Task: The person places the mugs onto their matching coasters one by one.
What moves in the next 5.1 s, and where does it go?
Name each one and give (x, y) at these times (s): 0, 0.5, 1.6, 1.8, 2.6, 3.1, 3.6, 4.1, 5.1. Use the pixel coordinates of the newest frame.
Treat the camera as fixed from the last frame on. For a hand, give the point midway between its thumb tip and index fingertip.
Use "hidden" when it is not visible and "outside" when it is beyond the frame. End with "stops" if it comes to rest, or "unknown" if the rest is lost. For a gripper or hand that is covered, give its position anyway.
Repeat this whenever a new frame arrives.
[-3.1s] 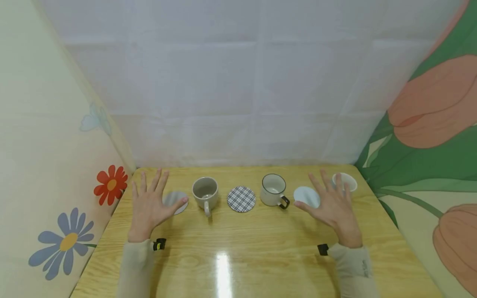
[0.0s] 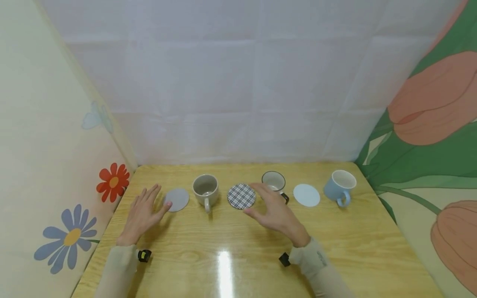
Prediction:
right hand: (249, 199) (240, 202) (233, 203) (232, 204) (226, 207) (219, 208) (214, 209) (211, 210) (207, 209)

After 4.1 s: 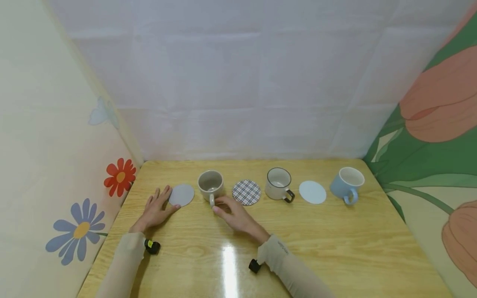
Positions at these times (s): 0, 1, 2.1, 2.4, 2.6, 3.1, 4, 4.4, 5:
beige mug: (212, 185) (212, 185) (210, 184) (209, 182) (207, 181) (206, 180) (202, 178) (200, 178) (196, 178)
right hand: (216, 207) (212, 206) (213, 204) (212, 202) (212, 202) (212, 201) (209, 199) (208, 199) (204, 198)

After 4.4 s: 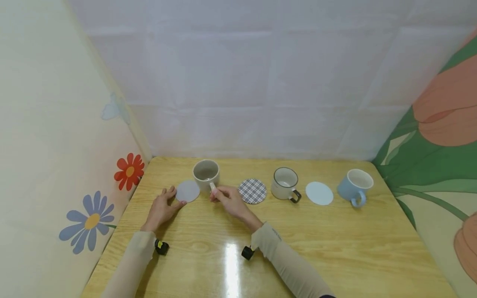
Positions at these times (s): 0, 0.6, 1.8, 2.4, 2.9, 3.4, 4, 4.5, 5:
beige mug: (206, 175) (203, 175) (193, 175) (190, 177) (188, 177) (188, 178) (184, 180) stops
right hand: (214, 196) (210, 195) (203, 195) (199, 196) (197, 195) (197, 196) (194, 196) stops

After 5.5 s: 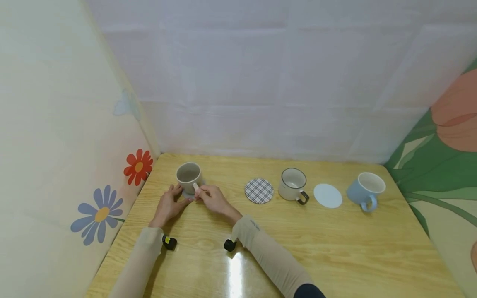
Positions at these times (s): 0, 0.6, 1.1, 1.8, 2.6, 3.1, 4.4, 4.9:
left hand: (190, 192) (190, 193) (189, 193) (187, 196) (184, 199) (189, 201) (202, 203) (202, 205)
right hand: (198, 196) (197, 196) (197, 194) (201, 194) (209, 198) (213, 198) (237, 194) (246, 195)

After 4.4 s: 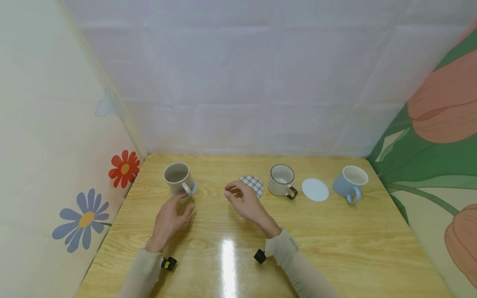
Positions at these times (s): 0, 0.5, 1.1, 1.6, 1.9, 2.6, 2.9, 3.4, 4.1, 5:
left hand: (192, 203) (193, 204) (200, 205) (210, 205) (215, 204) (224, 199) (228, 196) (231, 194) (235, 191) (240, 188)
right hand: (227, 193) (237, 193) (248, 196) (255, 197) (259, 197) (267, 194) (273, 191) (282, 188) (292, 187) (301, 183)

